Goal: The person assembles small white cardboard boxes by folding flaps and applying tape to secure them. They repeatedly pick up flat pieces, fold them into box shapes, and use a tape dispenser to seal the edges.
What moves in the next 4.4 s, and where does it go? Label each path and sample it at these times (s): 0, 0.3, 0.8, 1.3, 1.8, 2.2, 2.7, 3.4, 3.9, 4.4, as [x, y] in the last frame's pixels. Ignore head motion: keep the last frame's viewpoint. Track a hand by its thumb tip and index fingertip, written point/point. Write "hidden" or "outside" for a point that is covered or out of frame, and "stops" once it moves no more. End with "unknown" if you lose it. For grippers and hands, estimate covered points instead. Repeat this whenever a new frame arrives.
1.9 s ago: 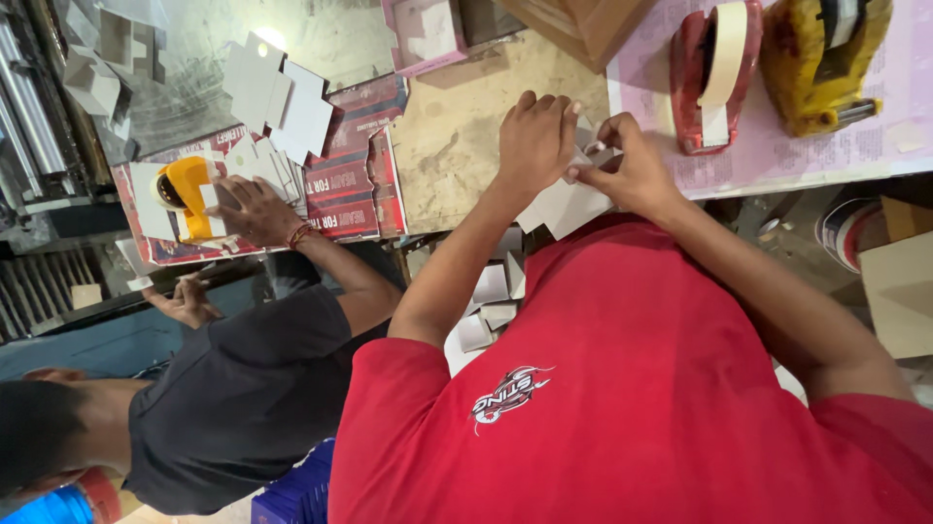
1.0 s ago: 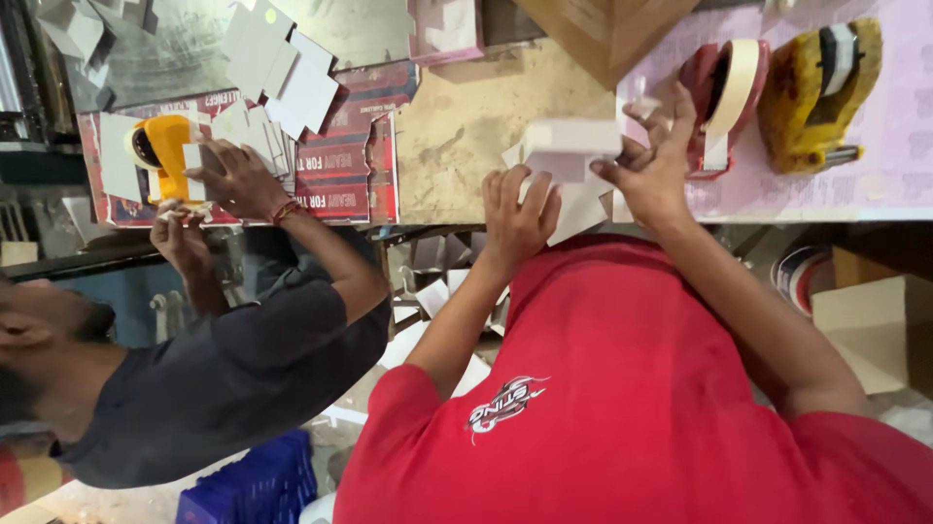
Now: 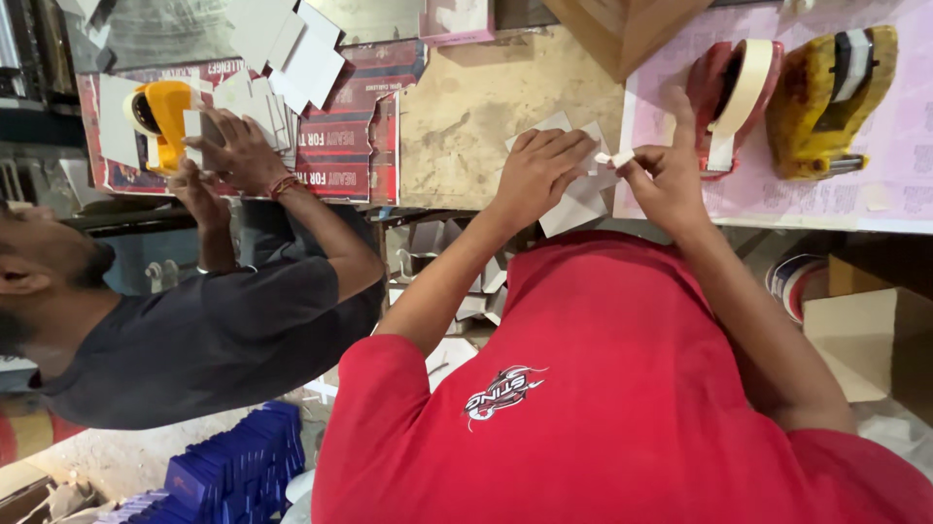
small white cardboard box: [574, 160] [568, 158] [567, 158] [566, 155] [567, 154] [575, 153] [577, 156] [571, 146] [553, 142] [421, 238]
short strip of masking tape: [615, 159] [597, 164] [588, 159] [591, 154] [589, 153] [591, 151] hidden hidden hidden hidden
left hand: [580, 175]/[590, 139] [585, 174]/[575, 107] [586, 177]/[580, 115] [580, 168]/[583, 147] [547, 126]/[551, 129] [557, 125]/[558, 122] [566, 121]/[567, 109] [520, 92]/[525, 73] [477, 146]/[450, 124] [429, 247]/[433, 241]
right hand: [623, 162]/[679, 98] [610, 158]/[654, 92] [589, 157]/[597, 117] [588, 147]/[585, 154] [589, 148]/[578, 147] [596, 145]/[585, 142] [593, 176]/[588, 143] [579, 182]/[601, 125] [574, 161]/[583, 147] [574, 195]/[593, 122]

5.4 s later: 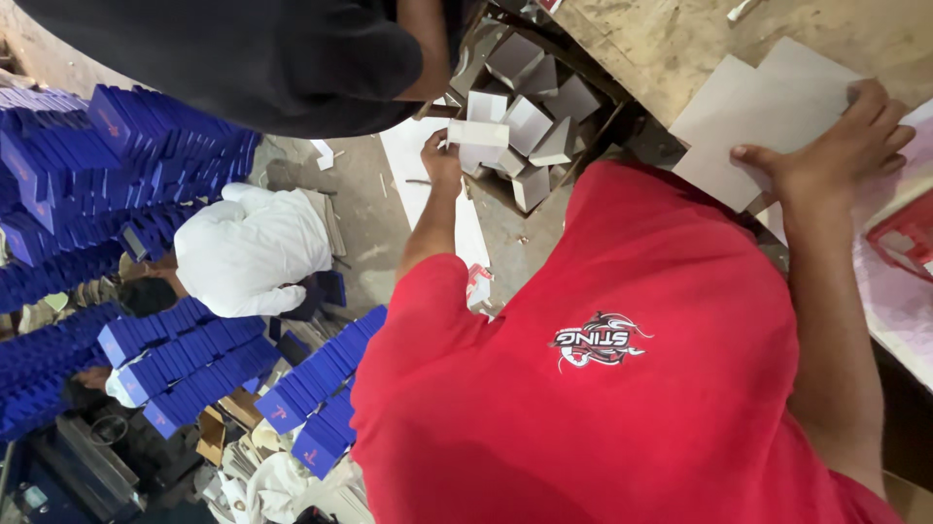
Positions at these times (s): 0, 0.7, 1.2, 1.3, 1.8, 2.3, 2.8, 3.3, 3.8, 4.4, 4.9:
small white cardboard box: [478, 141] [558, 116] [527, 128] [537, 126] stops
white cardboard box blank with flaps: [765, 124] [765, 124] [765, 124] [765, 124] [790, 118] [841, 135] [875, 129] [895, 114] [809, 114] [872, 134] [845, 128]
left hand: [460, 123]/[455, 111] [544, 106]/[545, 77] [514, 141]/[520, 93] [515, 159]/[510, 99] [721, 85]/[709, 43] [822, 33]/[822, 82] [862, 30]/outside [797, 22]/[776, 73] outside/[757, 11] [871, 12]/[841, 75] [849, 41]/[802, 75]
right hand: [745, 159]/[858, 99] [748, 154]/[874, 96] [749, 147]/[892, 91] [751, 142]/[897, 91] [832, 112]/[901, 99] outside/[932, 77] outside outside [849, 269]/[906, 232] outside/[918, 120] [918, 109]/[864, 117]

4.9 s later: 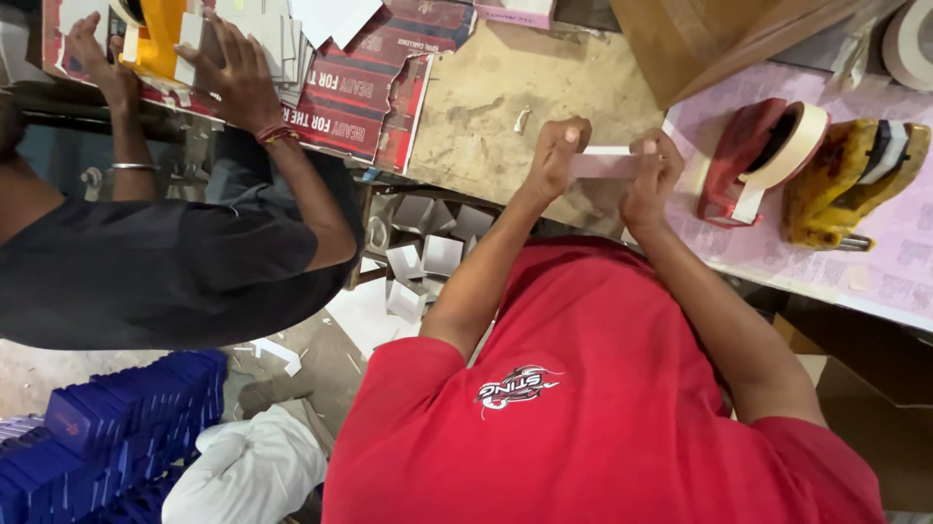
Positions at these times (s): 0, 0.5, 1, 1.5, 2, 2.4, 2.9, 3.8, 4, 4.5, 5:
white cardboard box blank with flaps: [605, 163] [600, 159] [599, 153] [602, 141] [604, 150] [598, 161] [595, 163] [588, 164] [589, 162] [590, 165] [602, 161]
left hand: [577, 115]/[577, 143] [591, 116]/[568, 146] [601, 208]/[600, 194] [617, 187]/[611, 173] [610, 161]/[615, 122] [608, 180]/[615, 134] [608, 181]/[614, 134] [601, 183]/[610, 139] [602, 182]/[610, 137] [605, 183]/[609, 139] [615, 178]/[620, 133]
right hand: [655, 133]/[636, 150] [619, 127]/[637, 137] [624, 126]/[654, 90] [600, 160]/[633, 116] [597, 161]/[624, 117] [590, 167]/[621, 129] [607, 192]/[645, 149] [748, 216]/[739, 211] [734, 233]/[716, 234] [716, 240]/[715, 245] [738, 256]/[756, 249]

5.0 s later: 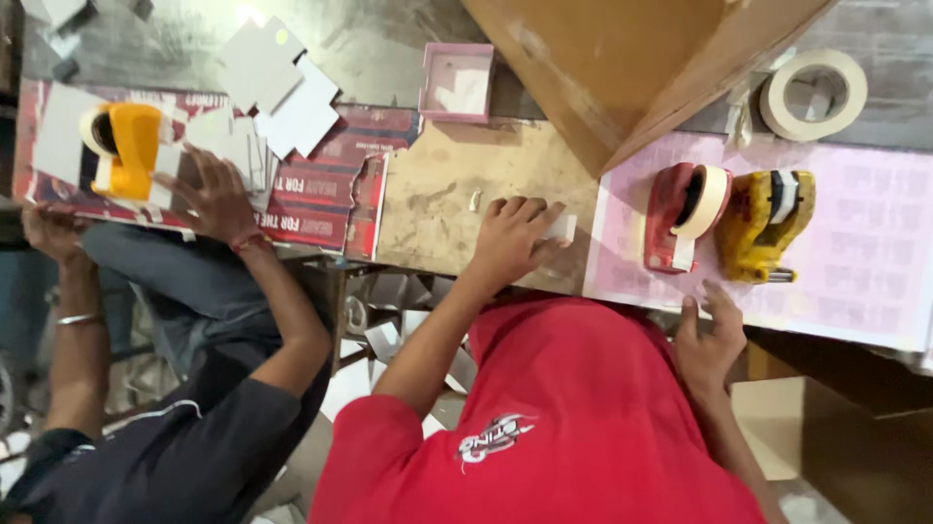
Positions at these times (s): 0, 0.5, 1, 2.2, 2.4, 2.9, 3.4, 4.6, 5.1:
white cardboard box blank with flaps: [551, 229] [552, 226] [546, 228] [547, 230] [546, 232] [548, 230] [546, 228] [538, 248] [546, 245]
short strip of masking tape: hidden hidden [728, 268] [710, 280] [689, 245] [604, 190] [581, 180] [575, 231] [582, 219]
short strip of masking tape: hidden hidden hidden [662, 290] [623, 267] [570, 229] [561, 222] hidden hidden
left hand: [564, 244]/[561, 205] [563, 245]/[560, 206] [558, 248]/[555, 209] [556, 248]/[554, 209] [557, 248]/[554, 209] [559, 246]/[556, 205] [558, 246]/[557, 206] [547, 217]/[510, 189] [555, 229]/[544, 230]
right hand: [689, 299]/[703, 290] [687, 250]/[743, 225] [669, 280]/[723, 260] [660, 300]/[714, 276] [621, 282]/[693, 241] [580, 229]/[608, 172] [559, 227]/[579, 164] [544, 295]/[582, 224] [559, 257]/[572, 205]

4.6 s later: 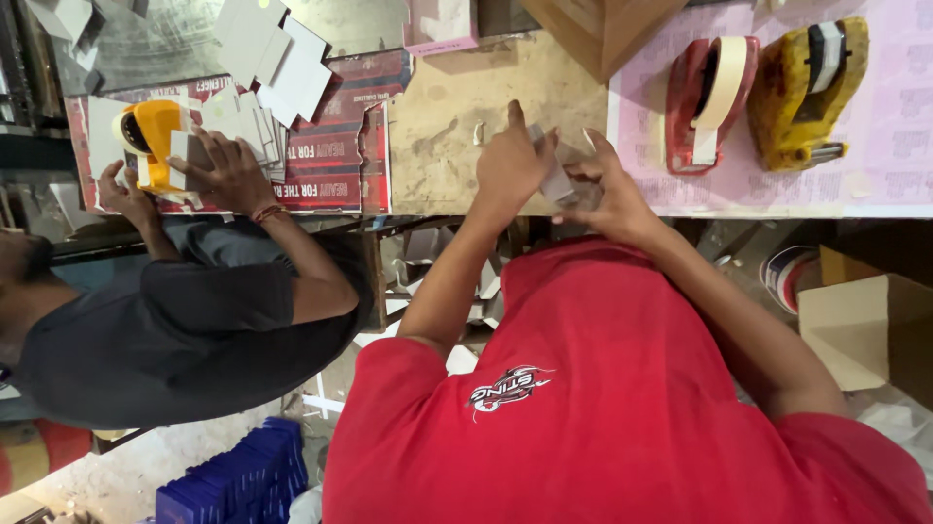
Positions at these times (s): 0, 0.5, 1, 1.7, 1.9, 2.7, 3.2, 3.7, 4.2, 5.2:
short strip of masking tape: [589, 140] [595, 125] [584, 126] [599, 154] [586, 177] [572, 172] [571, 170] hidden hidden hidden
left hand: [555, 130]/[514, 107] [563, 140]/[552, 143] [569, 147]/[553, 145] [566, 146]/[555, 147] stops
right hand: [564, 216]/[595, 131] [575, 172]/[583, 112] [568, 171]/[566, 115] [598, 165]/[594, 162] [593, 184]/[621, 123] [571, 174]/[570, 180] [575, 172]/[567, 167] [708, 148]/[742, 120] [706, 162]/[754, 137] [733, 225]/[751, 221]

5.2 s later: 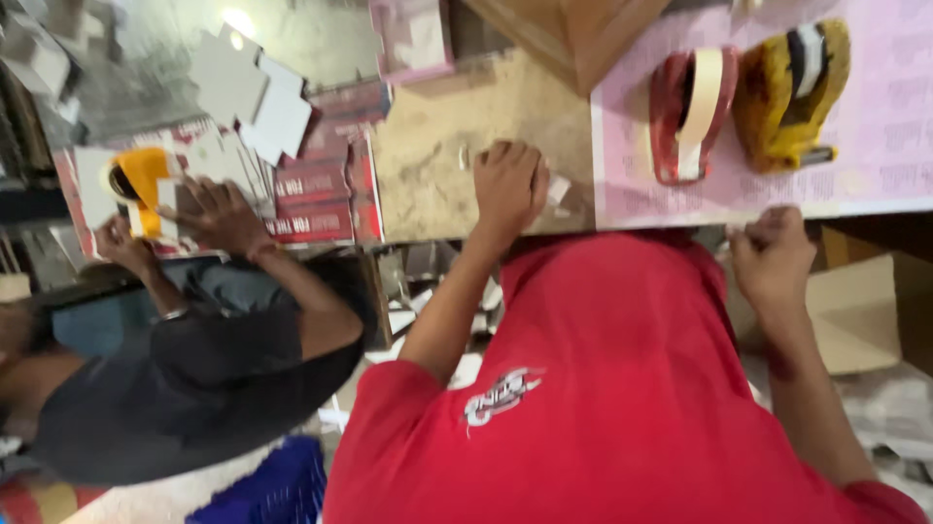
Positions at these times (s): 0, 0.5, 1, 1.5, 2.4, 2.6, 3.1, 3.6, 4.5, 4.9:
white cardboard box blank with flaps: [550, 186] [551, 185] [550, 186] [549, 154] [561, 167] [571, 170] stops
short strip of masking tape: hidden [727, 120] [734, 163] [675, 198] [583, 140] [592, 140] [584, 143] [578, 145] [617, 173] [611, 164]
left hand: [546, 164]/[540, 163] [544, 161]/[540, 161] [546, 165]/[540, 163] [559, 213]/[540, 191] [570, 186]/[565, 147] [579, 195]/[576, 150] stops
right hand: [729, 226]/[747, 221] [679, 156]/[688, 160] [693, 198]/[696, 203] [656, 231]/[675, 193] [563, 187]/[576, 124] [563, 187]/[588, 125] [563, 184]/[585, 130] [559, 186]/[578, 134] [610, 177]/[609, 170] [605, 177]/[617, 143]

